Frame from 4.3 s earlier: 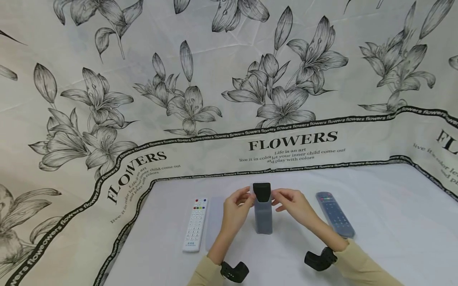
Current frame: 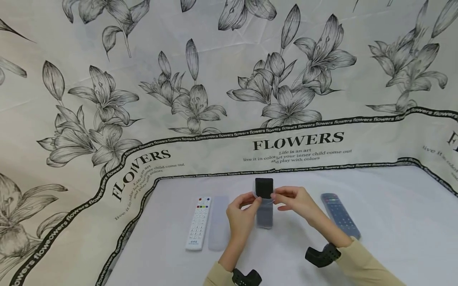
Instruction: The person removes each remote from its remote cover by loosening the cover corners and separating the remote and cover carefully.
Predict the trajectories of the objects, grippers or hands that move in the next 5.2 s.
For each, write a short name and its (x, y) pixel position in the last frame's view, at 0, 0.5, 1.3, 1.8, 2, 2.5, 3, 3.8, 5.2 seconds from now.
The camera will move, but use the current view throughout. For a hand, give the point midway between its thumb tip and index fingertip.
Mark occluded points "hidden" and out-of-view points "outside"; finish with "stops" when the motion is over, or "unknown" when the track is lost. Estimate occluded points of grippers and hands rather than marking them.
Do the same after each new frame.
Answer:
black remote control: (265, 203) (266, 205) (267, 207) (266, 210) (267, 209) (266, 210) (267, 212) (267, 214) (278, 222)
translucent silicone remote cover: (265, 213) (267, 214) (266, 217) (266, 219) (267, 219) (266, 220) (267, 223) (267, 224) (270, 213)
left hand: (265, 195) (267, 199) (266, 205) (266, 208) (266, 208) (265, 212) (265, 216) (265, 219) (268, 214)
right hand: (279, 193) (280, 196) (280, 201) (281, 205) (280, 205) (280, 209) (281, 213) stops

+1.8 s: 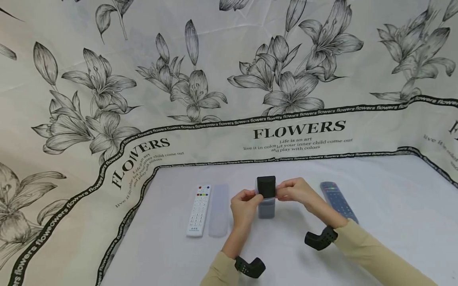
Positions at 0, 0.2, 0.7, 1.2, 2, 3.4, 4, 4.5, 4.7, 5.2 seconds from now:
black remote control: (266, 198) (267, 197) (266, 198) (267, 200) (267, 202) (277, 209) (270, 205) (270, 206) (267, 200) (267, 187)
left hand: (266, 196) (266, 196) (265, 200) (265, 204) (265, 206) (268, 202) (266, 200) (266, 202) (265, 197) (265, 188)
right hand: (281, 193) (281, 193) (280, 197) (281, 201) (282, 204) (282, 203) (280, 201) (279, 201) (279, 197) (280, 190)

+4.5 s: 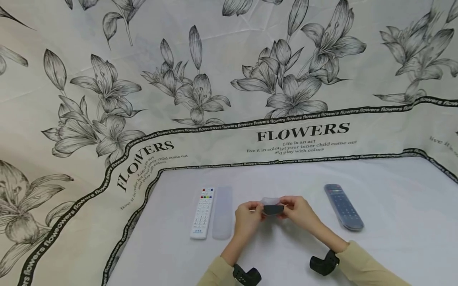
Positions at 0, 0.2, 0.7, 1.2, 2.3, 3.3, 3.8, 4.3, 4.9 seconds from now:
black remote control: (273, 209) (270, 203) (271, 189) (270, 189) (270, 193) (269, 193) (270, 200) (263, 201) (266, 221)
left hand: (269, 204) (269, 200) (268, 191) (268, 192) (269, 198) (270, 199) (268, 204) (264, 204) (265, 195)
right hand: (283, 204) (283, 200) (284, 192) (285, 194) (284, 197) (285, 199) (284, 203) (281, 202) (279, 197)

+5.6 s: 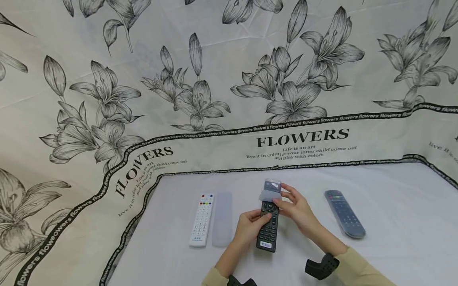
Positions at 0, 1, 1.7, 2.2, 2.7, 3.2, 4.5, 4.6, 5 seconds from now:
black remote control: (269, 217) (272, 219) (274, 221) (274, 215) (276, 217) (281, 223) (272, 214) (272, 215) (270, 218)
translucent silicone remote cover: (271, 191) (275, 199) (276, 200) (274, 195) (274, 196) (278, 199) (272, 196) stops
left hand: (275, 209) (280, 214) (282, 216) (284, 211) (285, 215) (289, 220) (280, 212) (279, 212) (277, 215)
right hand: (284, 191) (278, 178) (281, 180) (285, 180) (284, 176) (284, 177) (275, 176) stops

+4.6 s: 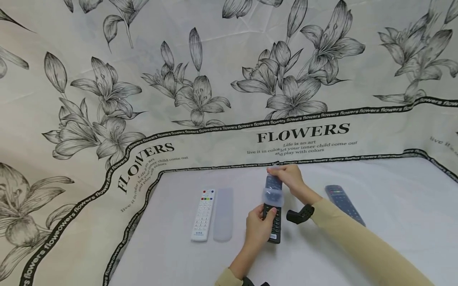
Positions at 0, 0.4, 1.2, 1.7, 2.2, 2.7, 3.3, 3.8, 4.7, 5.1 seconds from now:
black remote control: (273, 209) (270, 213) (271, 206) (273, 214) (263, 212) (270, 201) (267, 190) (265, 193) (267, 201) (266, 199)
translucent silicone remote cover: (273, 190) (271, 193) (270, 183) (270, 192) (261, 197) (268, 196) (267, 207) (267, 211) (268, 215) (268, 215)
left hand: (280, 207) (278, 209) (278, 201) (283, 211) (269, 206) (273, 204) (268, 201) (266, 206) (268, 211) (268, 211)
right hand: (276, 171) (274, 174) (281, 170) (278, 175) (277, 194) (282, 197) (281, 194) (280, 204) (283, 210) (283, 211)

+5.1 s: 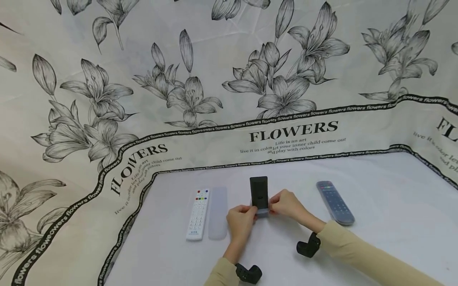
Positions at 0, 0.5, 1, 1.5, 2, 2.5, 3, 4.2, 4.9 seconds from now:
black remote control: (260, 197) (259, 193) (261, 204) (261, 206) (260, 200) (261, 192) (260, 202) (265, 211) (268, 213)
translucent silicone remote cover: (262, 212) (261, 212) (263, 215) (262, 216) (262, 215) (263, 213) (259, 193) (266, 179) (266, 178)
left hand: (261, 209) (262, 208) (262, 213) (261, 212) (260, 211) (261, 209) (260, 197) (275, 198) (279, 202)
right hand: (276, 208) (276, 207) (276, 211) (276, 213) (276, 213) (275, 209) (274, 194) (278, 175) (278, 171)

